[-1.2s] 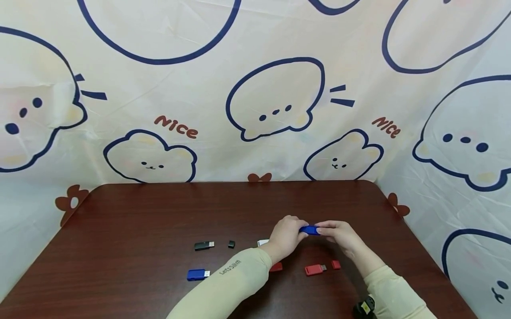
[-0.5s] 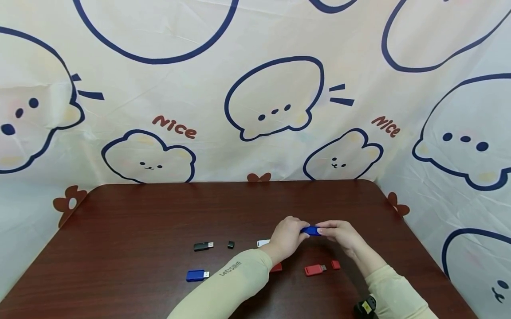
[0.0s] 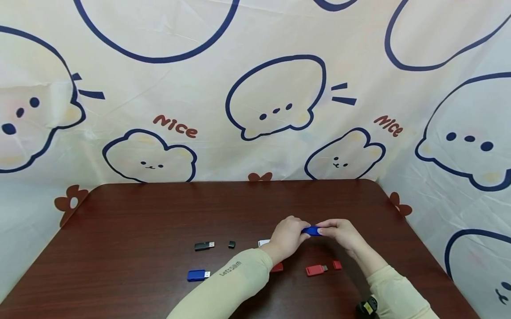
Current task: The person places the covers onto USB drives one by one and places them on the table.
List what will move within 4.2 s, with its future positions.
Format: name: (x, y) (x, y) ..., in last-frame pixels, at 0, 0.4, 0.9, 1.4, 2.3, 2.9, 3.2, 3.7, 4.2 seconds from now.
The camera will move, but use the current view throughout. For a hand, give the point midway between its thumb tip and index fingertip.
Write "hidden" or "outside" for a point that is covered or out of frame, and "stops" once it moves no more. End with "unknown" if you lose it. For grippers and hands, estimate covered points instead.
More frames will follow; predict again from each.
blue capped USB drive: (311, 231) (312, 230) (311, 228) (312, 229) (312, 231) (313, 234) (313, 237) (313, 240) (314, 241)
left hand: (306, 232) (308, 231) (305, 229) (307, 230) (305, 231) (304, 233) (303, 235) (302, 239) (302, 243)
right hand: (311, 228) (313, 227) (309, 229) (310, 229) (310, 231) (311, 234) (310, 238) (311, 240) (311, 243)

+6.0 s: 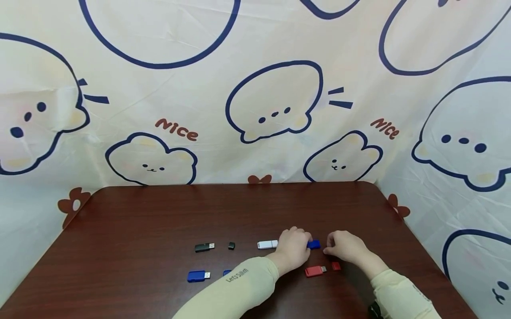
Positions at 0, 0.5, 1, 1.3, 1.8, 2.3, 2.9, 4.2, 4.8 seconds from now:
red USB drive: (315, 270) (318, 271) (319, 270) (318, 270) (317, 266) (316, 264) (315, 262) (315, 256) (316, 257)
red USB cap: (335, 266) (335, 265) (335, 266) (334, 265) (332, 263) (330, 262) (332, 260) (327, 254) (327, 255)
left hand: (305, 247) (311, 273) (310, 274) (308, 273) (308, 270) (307, 268) (307, 265) (309, 259) (310, 259)
right hand: (322, 252) (330, 264) (331, 267) (329, 267) (328, 268) (325, 263) (325, 260) (319, 254) (319, 256)

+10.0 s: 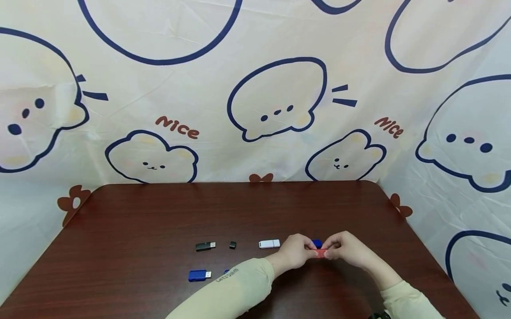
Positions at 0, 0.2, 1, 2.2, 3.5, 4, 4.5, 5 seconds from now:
red USB drive: (318, 253) (317, 253) (315, 253) (318, 255) (318, 263) stops
red USB cap: (323, 253) (322, 253) (324, 253) (327, 254) (327, 262) stops
left hand: (312, 254) (312, 254) (309, 256) (308, 258) (307, 265) (306, 265) (305, 265) (299, 250)
right hand: (317, 254) (317, 254) (317, 251) (317, 257) (318, 267) (319, 267) (320, 266) (314, 255)

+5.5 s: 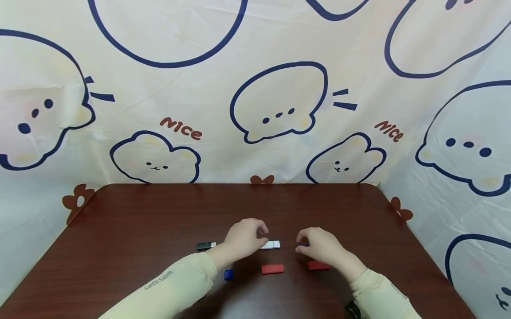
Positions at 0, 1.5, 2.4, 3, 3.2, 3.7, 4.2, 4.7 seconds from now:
black USB drive: (206, 245) (206, 245) (208, 246) (211, 240) (211, 239) (214, 238) (217, 239) (218, 240)
left hand: (262, 237) (202, 248) (202, 251) (206, 244) (205, 243) (208, 241) (212, 241) (212, 241)
right hand: (292, 248) (227, 249) (230, 249) (227, 244) (226, 242) (226, 239) stops

